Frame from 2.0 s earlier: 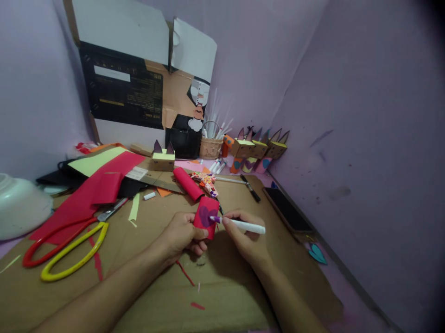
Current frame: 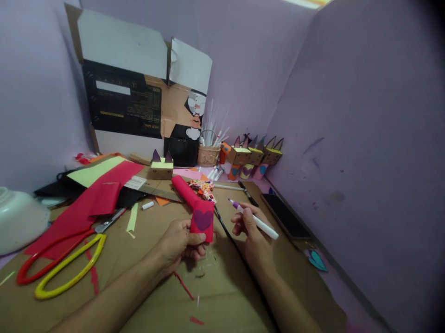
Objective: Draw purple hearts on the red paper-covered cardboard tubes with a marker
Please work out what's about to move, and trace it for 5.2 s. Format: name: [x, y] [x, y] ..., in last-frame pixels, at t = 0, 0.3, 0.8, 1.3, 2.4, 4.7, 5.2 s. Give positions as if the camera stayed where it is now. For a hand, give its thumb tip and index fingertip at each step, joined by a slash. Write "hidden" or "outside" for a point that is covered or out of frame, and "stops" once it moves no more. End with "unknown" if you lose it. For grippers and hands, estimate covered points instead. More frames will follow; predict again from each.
white marker with purple tip: [254, 219] [240, 216] [230, 222] [232, 221] [252, 214] [245, 228] [256, 224]
right hand: [241, 211]/[236, 208] [228, 215]/[228, 203] [221, 230]/[217, 209] [220, 231]/[218, 211] [248, 207]/[241, 207] [231, 242]/[228, 230] unknown

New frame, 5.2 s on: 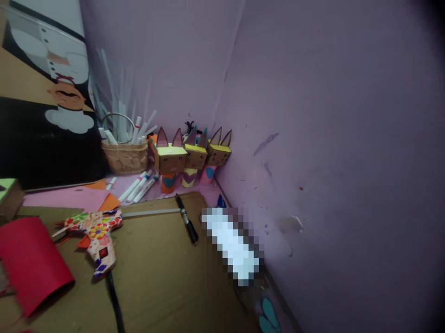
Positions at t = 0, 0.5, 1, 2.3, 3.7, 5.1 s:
white marker with purple tip: [173, 319] outside outside outside outside outside

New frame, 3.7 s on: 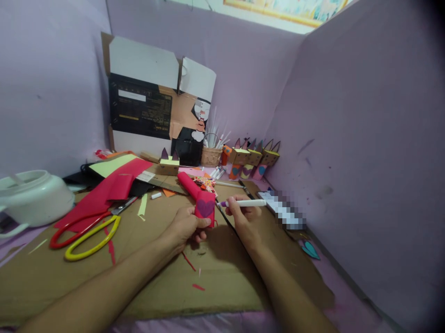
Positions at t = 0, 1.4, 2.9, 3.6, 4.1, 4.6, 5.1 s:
white marker with purple tip: [242, 203] [236, 205] [232, 208] stops
right hand: [228, 198]/[226, 204] [223, 201]/[222, 205] [219, 206]/[218, 208] stops

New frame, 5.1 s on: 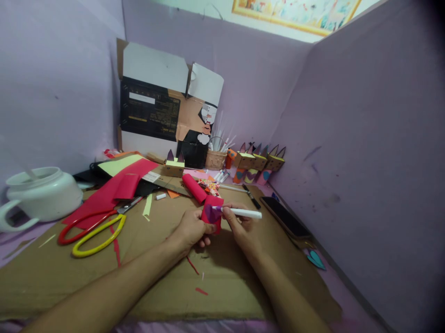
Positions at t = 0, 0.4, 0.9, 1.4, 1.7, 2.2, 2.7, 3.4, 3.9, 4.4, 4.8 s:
white marker with purple tip: [237, 212] [238, 212] [237, 213] [241, 211] [254, 210] [246, 213] [244, 213] [243, 213] [240, 216] [245, 212] [242, 216]
right hand: [225, 209]/[224, 208] [226, 208]/[224, 211] [224, 209]/[223, 213] [229, 206]/[226, 211] [240, 204]/[238, 209] [232, 208]/[230, 210] [230, 210]/[229, 210] [230, 211]/[228, 209] [227, 213]/[226, 215] [231, 209]/[230, 210] [229, 212]/[227, 216]

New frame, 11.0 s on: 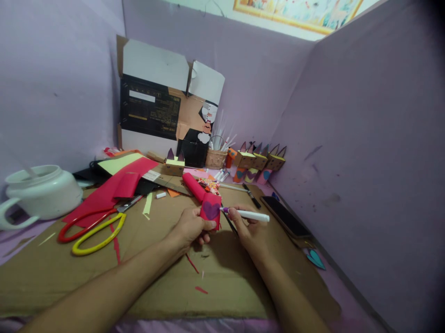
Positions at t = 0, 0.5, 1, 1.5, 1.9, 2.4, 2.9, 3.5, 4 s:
red paper-covered tube with purple heart: [211, 211] [211, 211] [212, 212] [212, 211] [212, 212] [213, 212] [218, 217] [217, 213] [212, 212]
white marker with purple tip: [245, 214] [247, 214] [245, 213] [248, 212] [252, 210] [244, 204] [243, 205] [249, 204] [247, 214]
left hand: [217, 224]/[212, 221] [216, 224]/[213, 221] [216, 224]/[213, 221] [216, 224]/[213, 221] [216, 223]/[213, 221] [217, 225]/[215, 221] [222, 231]/[219, 228] [223, 226]/[218, 226] [217, 223]/[213, 223]
right hand: [231, 210]/[229, 212] [231, 210]/[230, 211] [231, 209]/[230, 209] [233, 208]/[231, 209] [239, 204]/[236, 200] [231, 207]/[234, 194] [231, 205]/[233, 196] [242, 199]/[239, 194] [236, 207]/[231, 212]

